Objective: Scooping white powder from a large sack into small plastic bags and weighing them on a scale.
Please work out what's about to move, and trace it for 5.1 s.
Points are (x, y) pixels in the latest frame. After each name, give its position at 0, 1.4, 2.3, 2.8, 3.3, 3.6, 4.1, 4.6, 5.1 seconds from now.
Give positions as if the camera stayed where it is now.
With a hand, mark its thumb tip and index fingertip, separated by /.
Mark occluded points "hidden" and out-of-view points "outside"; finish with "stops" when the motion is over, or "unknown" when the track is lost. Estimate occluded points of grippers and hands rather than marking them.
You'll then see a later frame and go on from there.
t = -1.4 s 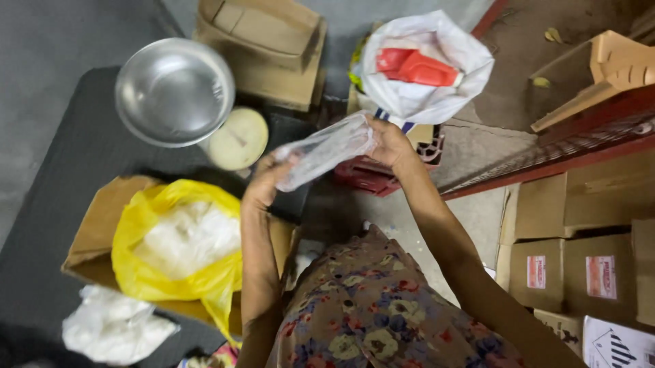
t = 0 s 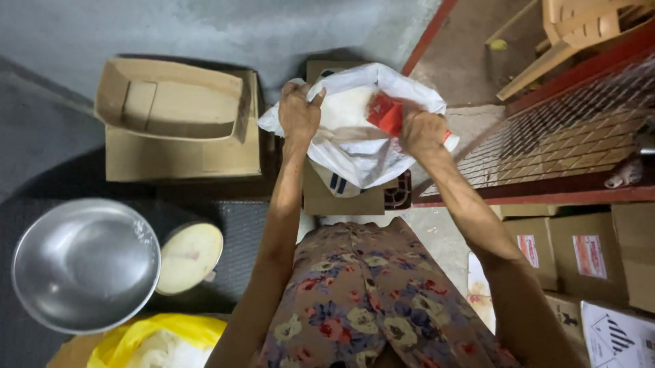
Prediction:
small clear plastic bag: (274, 117) (277, 116) (272, 119) (269, 123) (281, 128) (278, 135) (279, 168) (119, 276) (62, 288)
red plastic scoop: (397, 117) (358, 124) (344, 134) (333, 136) (388, 138) (402, 143) (323, 184) (168, 241) (87, 278)
left hand: (327, 94)/(313, 87) (327, 106)/(317, 91) (325, 104)/(313, 90) (324, 106)/(313, 93) (279, 110)/(266, 105) (255, 102)/(260, 102) (283, 167)/(280, 148) (83, 314)/(75, 286) (33, 309)/outside
right hand: (404, 121)/(412, 118) (366, 130)/(363, 119) (354, 139)/(353, 124) (339, 141)/(342, 126) (399, 150)/(403, 143) (414, 150)/(418, 147) (334, 175)/(339, 171) (197, 221)/(202, 211) (117, 253)/(99, 237)

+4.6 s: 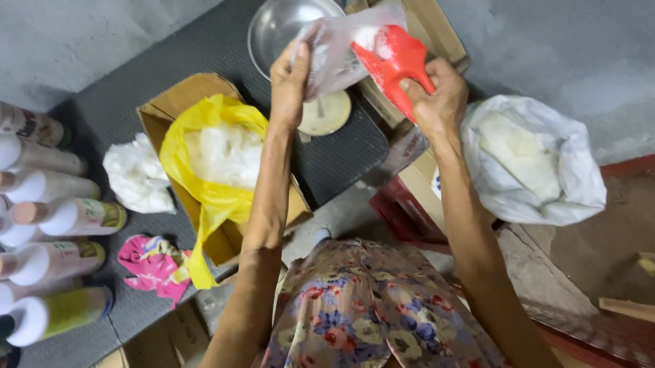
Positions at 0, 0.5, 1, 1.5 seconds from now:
small clear plastic bag: (340, 51) (286, 26) (263, 32) (268, 40)
red plastic scoop: (397, 63) (333, 33) (279, 14) (275, 14)
left hand: (306, 44)/(317, 26) (267, 16)/outside (233, 11)/outside (234, 17)/outside
right hand: (407, 80)/(417, 78) (342, 42)/(349, 20) (297, 7)/(290, 5) (297, 18)/outside

